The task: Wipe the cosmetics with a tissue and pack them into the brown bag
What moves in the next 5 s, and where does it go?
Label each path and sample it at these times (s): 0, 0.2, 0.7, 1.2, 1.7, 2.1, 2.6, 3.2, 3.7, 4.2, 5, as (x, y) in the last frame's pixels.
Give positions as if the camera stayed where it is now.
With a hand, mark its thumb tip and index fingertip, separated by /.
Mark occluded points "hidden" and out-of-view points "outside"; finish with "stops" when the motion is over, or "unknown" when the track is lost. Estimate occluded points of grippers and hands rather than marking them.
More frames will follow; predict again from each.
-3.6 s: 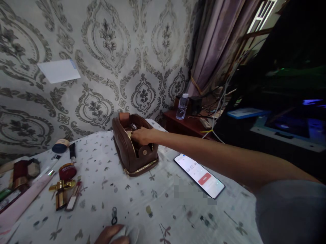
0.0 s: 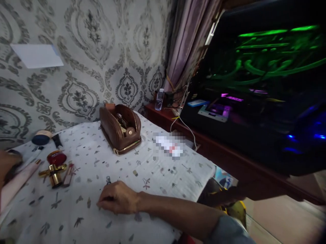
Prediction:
white tissue: hidden hidden (107, 191) (87, 188) (92, 187) (89, 187) (86, 190) (92, 183) (104, 186) (113, 192) (113, 198)
beige foundation bottle with black cap: hidden hidden (109, 172) (104, 190) (102, 195) (101, 197) (102, 196) (103, 196) (104, 178) (110, 171) (110, 175)
right hand: (97, 207)/(98, 208) (96, 197)/(97, 198) (110, 167)/(110, 172) (97, 198)/(96, 186) (96, 207)/(88, 186) (97, 210)/(87, 189) (95, 212)/(89, 189) (103, 182)/(94, 187) (108, 162)/(102, 176) (107, 167)/(105, 166) (110, 167)/(103, 177)

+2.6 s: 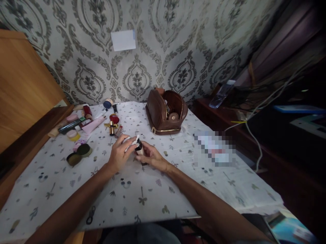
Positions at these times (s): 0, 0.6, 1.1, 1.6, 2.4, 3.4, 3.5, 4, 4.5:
white tissue: (132, 142) (136, 141) (142, 147) (148, 154) (147, 158) (133, 140) (134, 141) (135, 143) (147, 153)
beige foundation bottle with black cap: (141, 152) (141, 152) (144, 142) (149, 140) (147, 144) (143, 151) (143, 151) (143, 152) (144, 144)
left hand: (135, 144)/(137, 138) (135, 145)/(139, 137) (140, 151)/(146, 145) (143, 156)/(151, 153) (144, 160)/(152, 159) (132, 143)/(137, 135) (132, 143)/(136, 135) (134, 146)/(140, 138) (145, 157)/(152, 152)
right hand: (136, 158)/(133, 144) (145, 142)/(136, 144) (150, 132)/(142, 140) (148, 135)/(146, 135) (149, 138)/(143, 142) (141, 144)/(136, 145) (142, 144)/(139, 146) (141, 145)/(141, 147) (144, 141)/(145, 145)

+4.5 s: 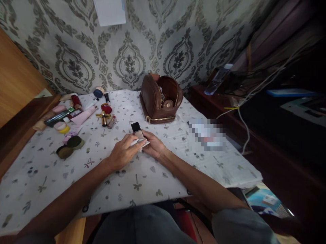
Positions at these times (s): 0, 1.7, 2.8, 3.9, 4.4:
white tissue: (141, 142) (137, 138) (142, 139) (126, 128) (126, 129)
beige foundation bottle with black cap: (138, 134) (137, 138) (140, 131) (137, 141) (137, 140)
left hand: (139, 146)/(146, 141) (136, 144)/(143, 135) (141, 147)/(147, 138) (125, 132)/(129, 124) (126, 130)/(129, 135)

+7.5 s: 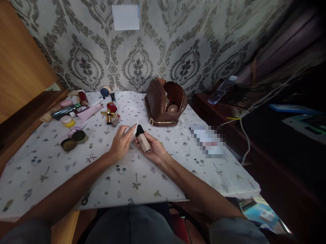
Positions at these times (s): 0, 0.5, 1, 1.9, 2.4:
white tissue: (133, 132) (152, 147) (147, 142) (149, 143) (140, 152)
left hand: (132, 135)/(138, 124) (146, 153)/(157, 148) (139, 144)/(151, 137) (145, 150)/(151, 137) (148, 150)/(147, 146)

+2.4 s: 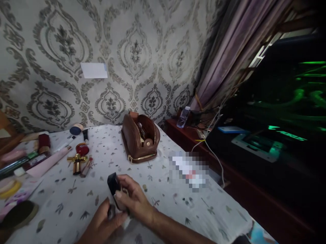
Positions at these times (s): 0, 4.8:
right hand: (115, 193)/(112, 180) (140, 125)/(140, 127)

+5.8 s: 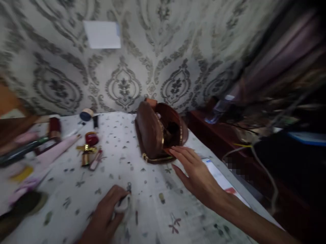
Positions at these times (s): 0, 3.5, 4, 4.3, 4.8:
white tissue: (122, 204) hidden (91, 200) (119, 224) (119, 198)
small dark bottle with white cap: (44, 147) (108, 192) (113, 192) (119, 199) (112, 199)
right hand: (174, 162)/(166, 150) (95, 235)/(106, 198) (96, 228)/(106, 201) (100, 223)/(103, 213) (100, 227)/(104, 208)

